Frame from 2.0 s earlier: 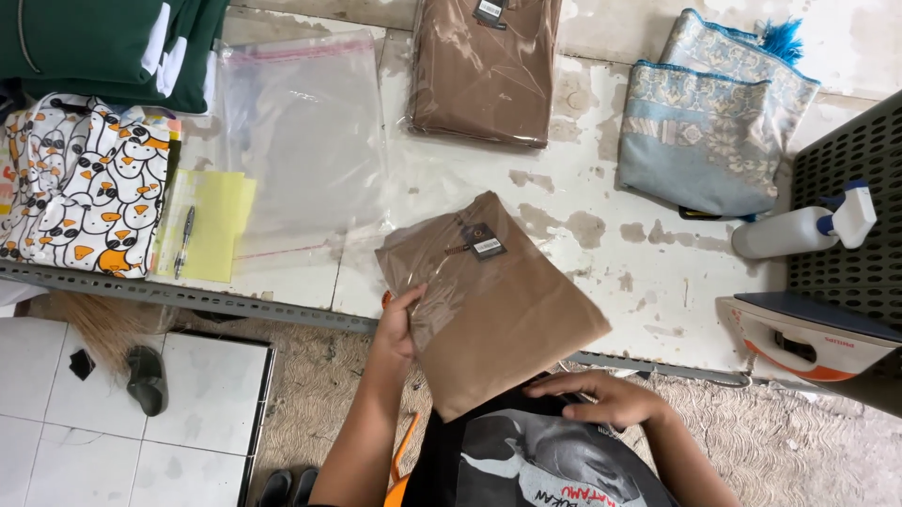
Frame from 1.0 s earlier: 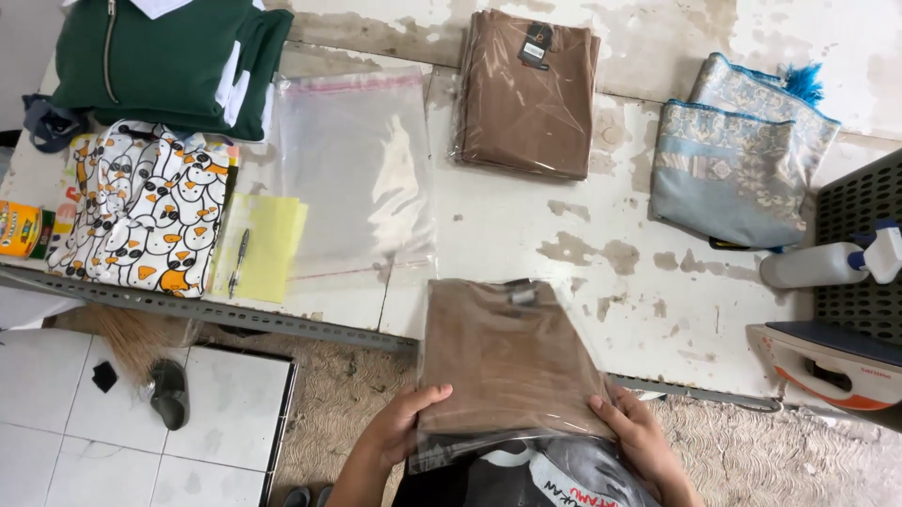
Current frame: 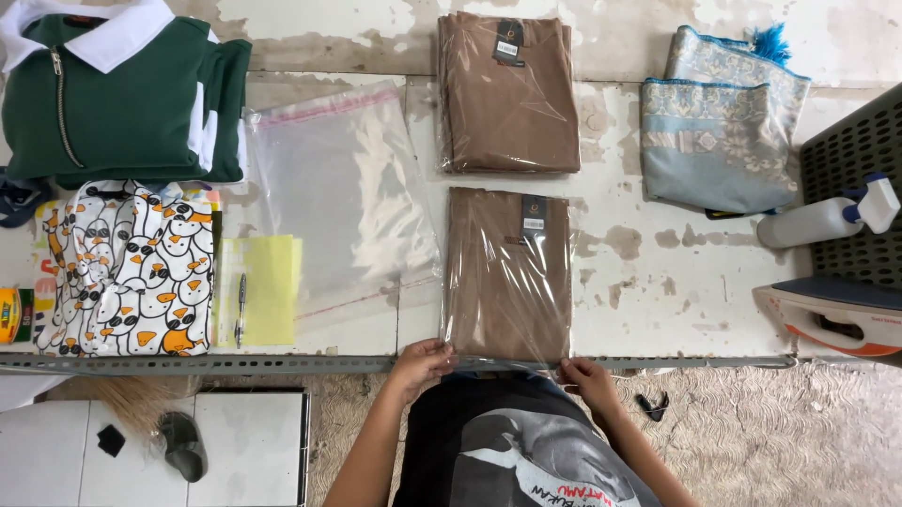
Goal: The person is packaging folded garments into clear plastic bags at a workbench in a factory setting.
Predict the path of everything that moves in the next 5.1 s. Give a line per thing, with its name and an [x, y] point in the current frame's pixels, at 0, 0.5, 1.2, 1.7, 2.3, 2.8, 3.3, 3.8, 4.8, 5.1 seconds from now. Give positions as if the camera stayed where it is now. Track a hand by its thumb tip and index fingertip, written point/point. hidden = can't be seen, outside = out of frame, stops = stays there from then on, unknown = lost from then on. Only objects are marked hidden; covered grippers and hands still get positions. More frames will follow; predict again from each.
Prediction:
folded brown garment in clear plastic bag: [507, 277] [508, 284] [506, 294] [505, 294] [501, 303] [624, 307] [587, 251] [600, 251] [617, 279] [602, 265]
left hand: [454, 351]/[453, 348] [437, 358]/[436, 357] [423, 356]/[424, 350] [417, 354]/[419, 351] [418, 365]/[413, 367] [521, 373]/[516, 375] [464, 323]/[463, 325] [493, 294]/[492, 268] [525, 350]/[510, 345] [520, 339]/[508, 348]
right hand: [562, 360]/[557, 372] [570, 353]/[562, 359] [553, 373]/[550, 375] [558, 372]/[548, 377] [554, 371]/[547, 370] [665, 365]/[671, 367] [481, 357]/[499, 331] [575, 355]/[613, 327] [626, 373]/[643, 347] [624, 350]/[633, 338]

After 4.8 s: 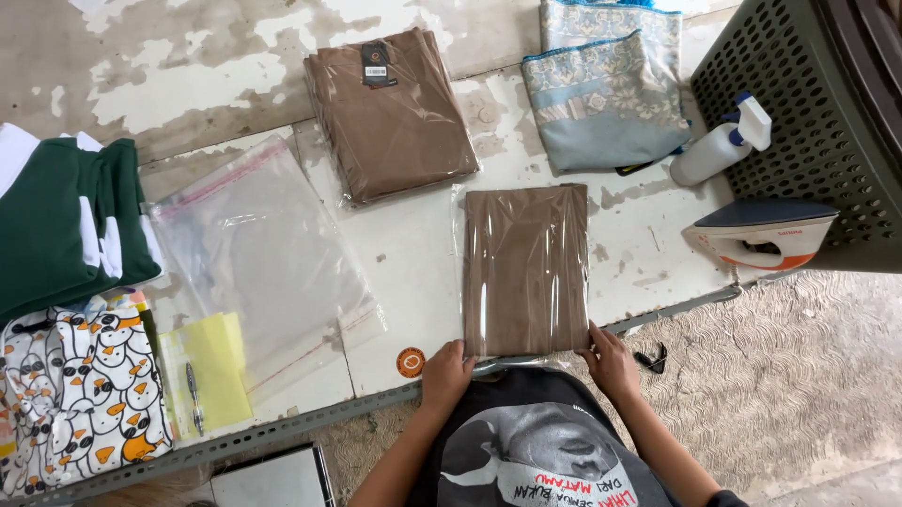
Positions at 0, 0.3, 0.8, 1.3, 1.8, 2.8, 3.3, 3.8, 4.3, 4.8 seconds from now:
folded brown garment in clear plastic bag: [526, 270] [512, 260] [515, 263] [514, 267] [509, 268] [499, 273] stops
left hand: [476, 358]/[461, 356] [469, 347]/[460, 359] [463, 356]/[457, 363] [466, 372]/[463, 370] [465, 377]/[463, 373] [465, 384]/[464, 376] [464, 385]/[464, 375] [465, 385]/[465, 375] [460, 377]/[466, 378] [467, 360]/[467, 367]
right hand: [579, 351]/[590, 321] [577, 327]/[583, 313] [592, 331]/[595, 319] [598, 340]/[598, 322] [584, 335]/[580, 328] [463, 378]/[464, 373] [465, 380]/[469, 376] [463, 381]/[470, 377] [464, 383]/[474, 380] [469, 390]/[474, 385]

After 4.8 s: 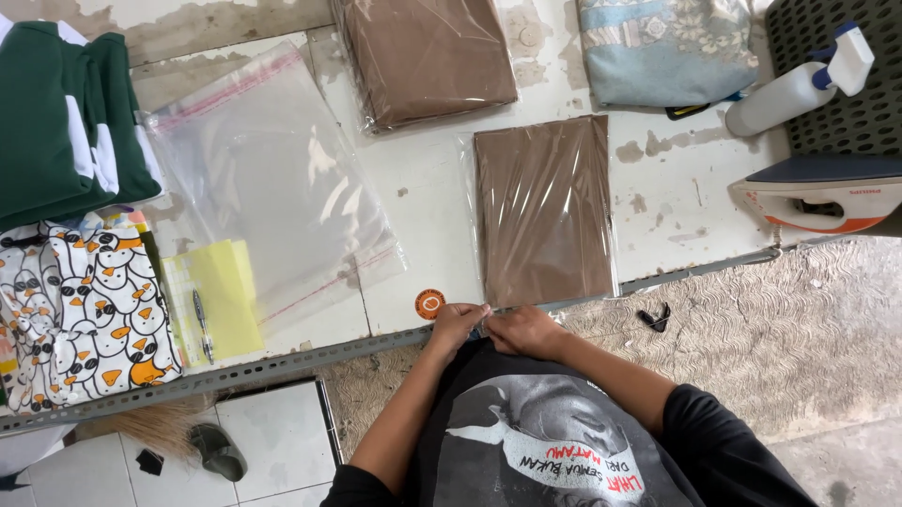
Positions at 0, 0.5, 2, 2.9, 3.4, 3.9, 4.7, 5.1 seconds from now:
left hand: [490, 305]/[489, 312] [485, 321]/[485, 324] [483, 325]/[484, 324] [461, 314]/[465, 321] [473, 314]/[473, 313] [468, 311]/[469, 311] [467, 308]/[458, 298] [464, 315]/[472, 308]
right hand: [491, 335]/[496, 331] [499, 327]/[495, 318] [718, 350]/[725, 356] [688, 315]/[688, 316] [606, 304]/[605, 310] [621, 297]/[616, 301] [620, 301]/[619, 300] [619, 301]/[623, 291]

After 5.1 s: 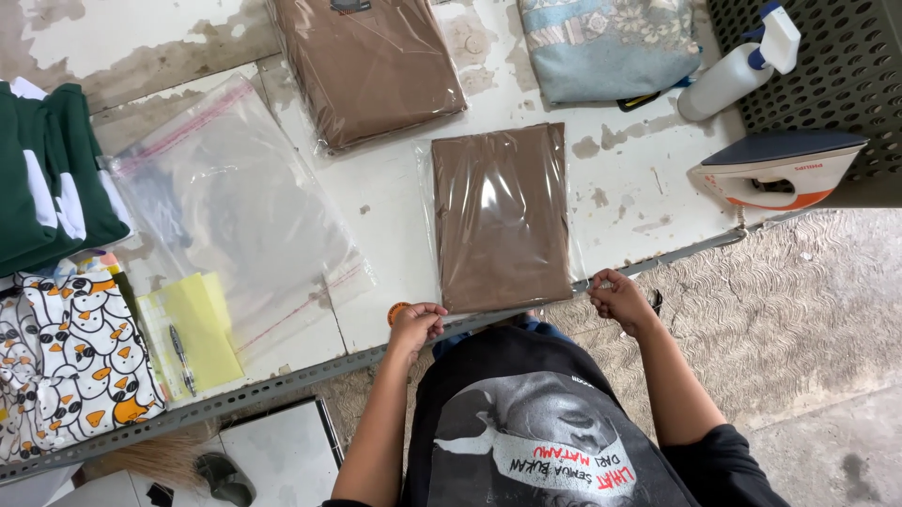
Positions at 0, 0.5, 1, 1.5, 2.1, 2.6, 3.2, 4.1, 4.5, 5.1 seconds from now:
left hand: [436, 319]/[444, 312] [438, 315]/[444, 303] [439, 314]/[441, 303] [439, 313]/[440, 303] [455, 323]/[445, 304] [454, 319]/[446, 306] [448, 312]/[444, 308] [447, 312]/[447, 312] [439, 310]/[436, 309] [433, 309]/[432, 308]
right hand: [589, 292]/[592, 282] [589, 291]/[592, 282] [589, 289]/[599, 285] [589, 286]/[598, 282] [616, 290]/[604, 284] [586, 301]/[588, 297] [585, 299]/[587, 293] [587, 290]/[590, 290] [611, 298]/[609, 298] [571, 288]/[572, 296]

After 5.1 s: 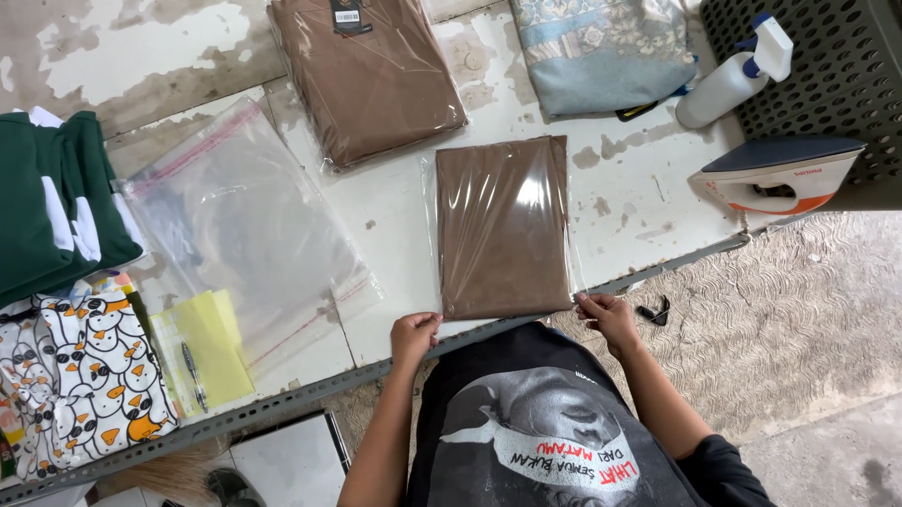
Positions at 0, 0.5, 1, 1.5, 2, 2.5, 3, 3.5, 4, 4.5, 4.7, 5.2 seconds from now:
folded brown garment in clear plastic bag: [503, 230] [504, 228] [504, 228] [505, 235] [515, 237] [484, 274] [461, 278] [468, 261] [466, 262] [472, 272] [470, 272] [479, 210]
left hand: [439, 318]/[438, 317] [440, 321]/[440, 318] [445, 308]/[443, 310] [451, 312]/[450, 312] [482, 314]/[476, 299] [471, 327]/[449, 287] [453, 311]/[424, 280] [429, 276]/[400, 246] [445, 316]/[409, 282] [405, 297]/[370, 286] [413, 308]/[406, 288] [448, 291]/[420, 294]
right hand: [576, 294]/[578, 302] [584, 291]/[579, 301] [579, 286]/[577, 296] [582, 289]/[583, 301] [532, 332]/[549, 287] [568, 298]/[563, 286] [504, 282]/[515, 239] [498, 271]/[509, 228] [511, 292]/[513, 248] [541, 245]/[551, 240] [543, 257]/[544, 238] [545, 154]/[559, 123]

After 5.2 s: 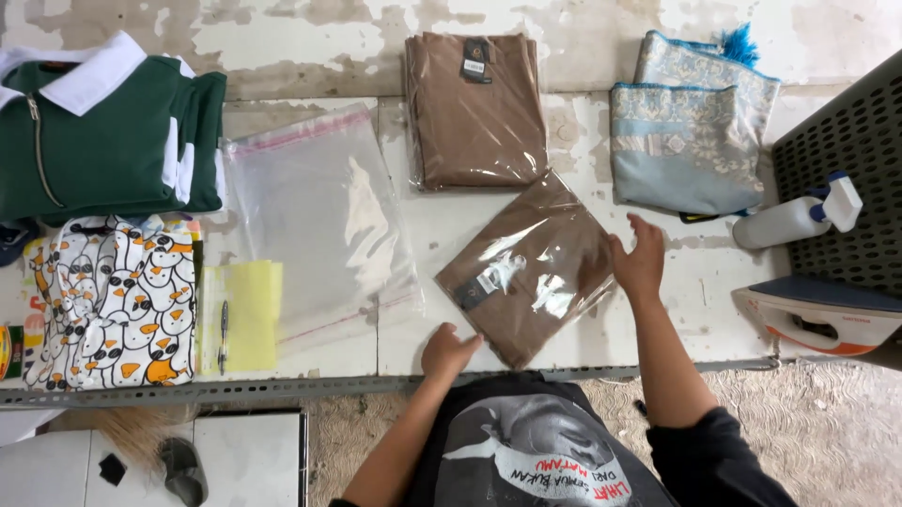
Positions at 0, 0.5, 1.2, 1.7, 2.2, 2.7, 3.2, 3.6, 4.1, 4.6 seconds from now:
folded brown garment in clear plastic bag: [531, 269] [537, 274] [574, 307] [494, 108] [476, 114] [472, 104] stops
left hand: [484, 334]/[454, 329] [469, 288]/[444, 255] [504, 330]/[513, 307] [432, 185]/[424, 171] [421, 179]/[413, 176] [439, 153]/[415, 123] [457, 159]/[441, 128] [459, 164]/[441, 131] [458, 163]/[440, 129] [391, 82]/[386, 85]
right hand: [610, 237]/[630, 215] [531, 337]/[536, 350] [620, 356]/[615, 356] [546, 158]/[556, 160] [519, 159]/[543, 155] [509, 142]/[540, 106] [504, 142]/[531, 113] [505, 145]/[530, 114] [504, 148]/[529, 115] [457, 165]/[460, 123]

